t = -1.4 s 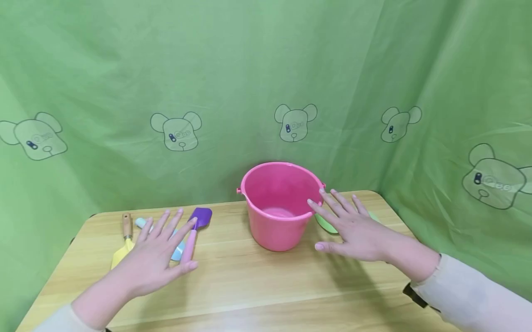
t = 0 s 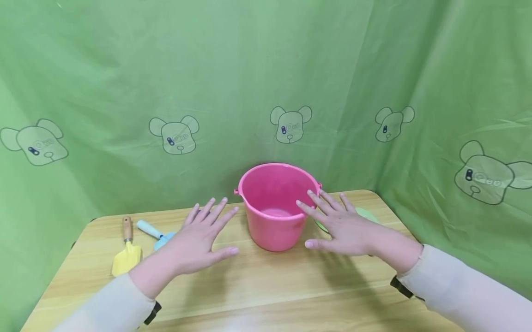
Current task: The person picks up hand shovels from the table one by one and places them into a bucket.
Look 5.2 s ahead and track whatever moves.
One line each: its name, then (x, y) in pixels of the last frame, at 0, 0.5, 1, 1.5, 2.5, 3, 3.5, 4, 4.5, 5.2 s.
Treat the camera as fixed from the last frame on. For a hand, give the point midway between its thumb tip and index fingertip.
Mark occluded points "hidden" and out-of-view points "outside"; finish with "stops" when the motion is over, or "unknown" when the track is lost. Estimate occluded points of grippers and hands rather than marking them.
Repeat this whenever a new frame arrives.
pink plastic bucket: (278, 207) (278, 207) (278, 207) (278, 207) (278, 207) (278, 207) (278, 207) (274, 209) (270, 209) (262, 209)
left hand: (251, 226) (264, 219) (272, 218) (278, 219) (282, 218) (281, 220) (281, 219) (275, 221) (271, 221) (263, 222)

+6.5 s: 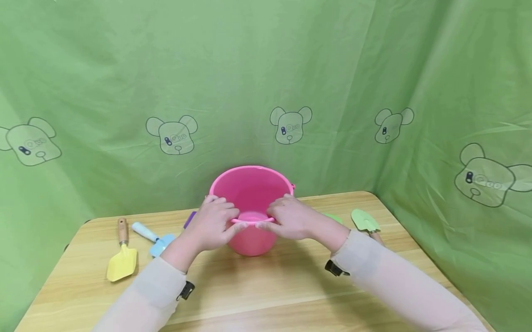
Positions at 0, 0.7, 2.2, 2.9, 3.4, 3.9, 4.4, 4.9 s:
pink plastic bucket: (252, 211) (251, 212) (251, 223) (250, 226) stops
left hand: (253, 224) (252, 226) (251, 241) (251, 245) stops
right hand: (280, 225) (279, 227) (279, 241) (279, 245) stops

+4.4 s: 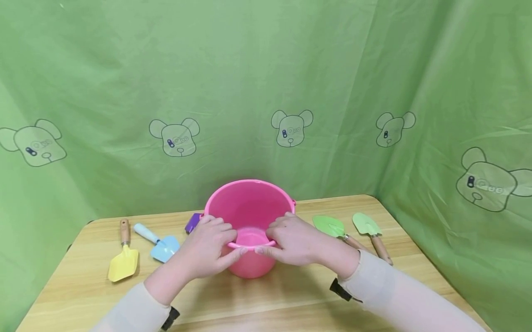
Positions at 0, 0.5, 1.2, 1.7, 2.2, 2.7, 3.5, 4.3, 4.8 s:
left hand: (251, 249) (252, 248) (251, 238) (243, 224) (223, 209) (195, 198) (163, 199) (145, 218) (141, 223)

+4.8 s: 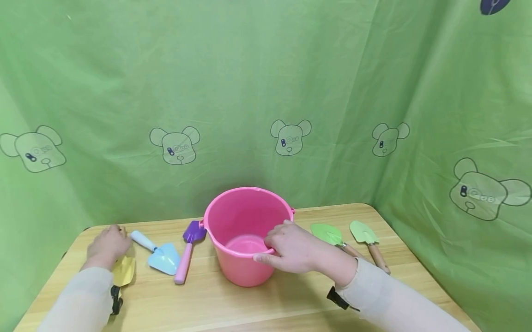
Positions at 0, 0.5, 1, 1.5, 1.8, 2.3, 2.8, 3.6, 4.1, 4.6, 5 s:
yellow shovel with wooden handle: (125, 264) (126, 263) (128, 262) (128, 264) (126, 264) (124, 262) (124, 262) (131, 270) (140, 272) (145, 272) (145, 273)
left hand: (138, 230) (137, 236) (136, 238) (135, 238) (132, 237) (132, 227) (135, 224) (147, 231) (156, 235) (159, 238) (161, 240)

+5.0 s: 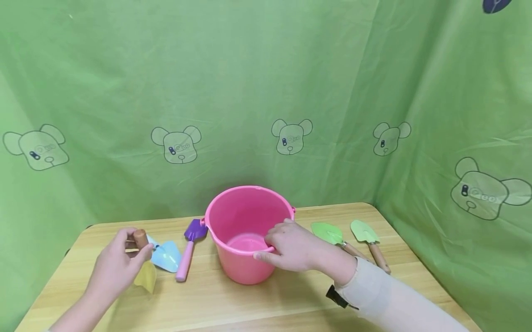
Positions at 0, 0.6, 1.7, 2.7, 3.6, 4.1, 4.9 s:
yellow shovel with wooden handle: (146, 268) (157, 257) (183, 222) (211, 199) (230, 222) (236, 229) (239, 239)
left hand: (163, 238) (172, 229) (196, 193) (223, 170) (244, 196) (249, 207) (255, 219)

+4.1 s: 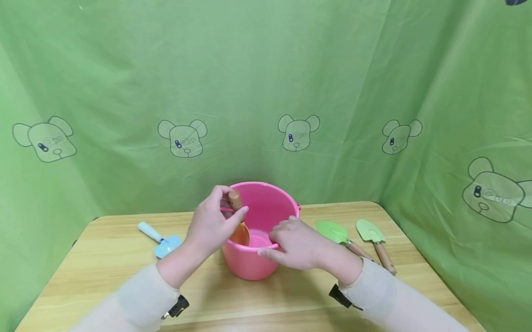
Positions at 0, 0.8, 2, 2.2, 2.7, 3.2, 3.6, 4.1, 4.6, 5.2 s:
yellow shovel with wooden handle: (240, 226) (243, 235) (247, 242) (246, 242) (246, 239) (247, 234) stops
left hand: (254, 203) (260, 216) (261, 228) (262, 225) (264, 216) (265, 207) (264, 205) (264, 201) (260, 208) (265, 208)

